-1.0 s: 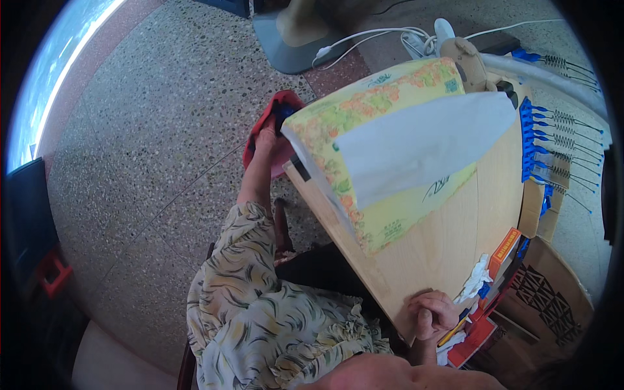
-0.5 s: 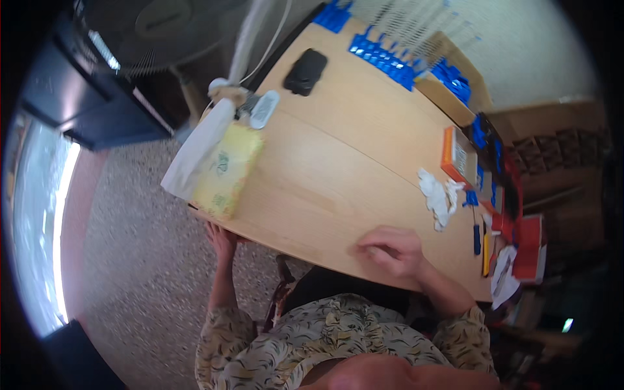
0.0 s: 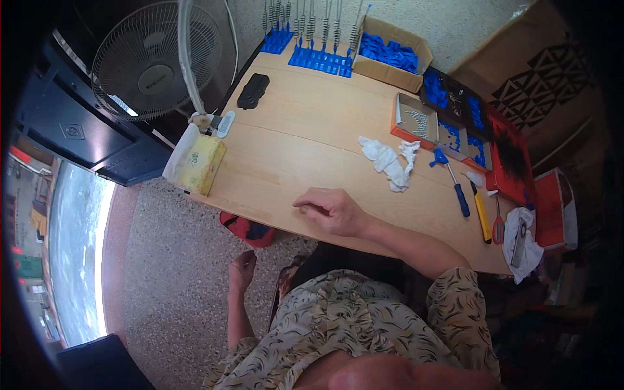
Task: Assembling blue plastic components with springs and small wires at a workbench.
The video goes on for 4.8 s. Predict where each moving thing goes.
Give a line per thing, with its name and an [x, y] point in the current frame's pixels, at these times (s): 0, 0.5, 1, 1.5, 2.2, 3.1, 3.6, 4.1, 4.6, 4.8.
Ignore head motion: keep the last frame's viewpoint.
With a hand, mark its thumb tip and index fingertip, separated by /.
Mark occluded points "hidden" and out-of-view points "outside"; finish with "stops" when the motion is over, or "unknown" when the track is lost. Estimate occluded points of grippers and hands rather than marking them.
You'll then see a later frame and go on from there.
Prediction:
long row of blue clips with springs: [321, 61] [321, 61] [321, 61] [319, 61] [322, 50] [320, 43] stops
left hand: [254, 258]/[252, 253] [305, 155]/[306, 154] [335, 89]/[298, 76] [340, 81]/[296, 71] [339, 66]/[305, 60] [330, 57]/[295, 50] [334, 60]/[303, 50] [339, 67]/[324, 56] [339, 82]/[327, 67] [338, 94]/[329, 76]
right hand: [306, 210]/[299, 203] [303, 213]/[296, 208] [304, 214]/[297, 208] [307, 214]/[304, 208] [309, 214]/[301, 208] [307, 217]/[300, 211] [307, 215]/[301, 209] [307, 213]/[301, 206] [314, 204]/[308, 195] [330, 209]/[325, 200]

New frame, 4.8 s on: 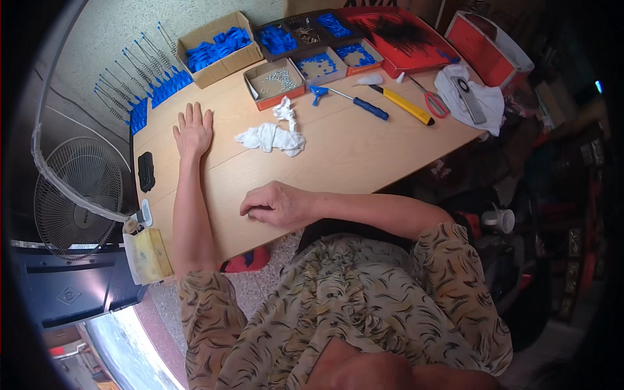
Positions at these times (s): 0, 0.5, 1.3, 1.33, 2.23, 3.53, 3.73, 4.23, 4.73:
blue plastic clip body: [318, 93] [318, 93] [318, 93] [318, 93] [318, 93] [287, 122] [291, 123] [291, 129] [290, 128]
left hand: [210, 113]/[195, 104] [223, 133]/[205, 120] [217, 130]/[202, 116] [215, 131]/[200, 118] [217, 133]/[202, 120] [291, 133]/[287, 118] [294, 131]/[290, 116] [298, 141]/[289, 119] [294, 135]/[285, 119]
right hand: [254, 217]/[246, 212] [268, 217]/[259, 213] [276, 246]/[264, 240] [275, 247]/[264, 241] [321, 179]/[322, 175] [306, 128]/[300, 115] [307, 60]/[306, 58] [281, 45]/[287, 43] [302, 27]/[303, 37]

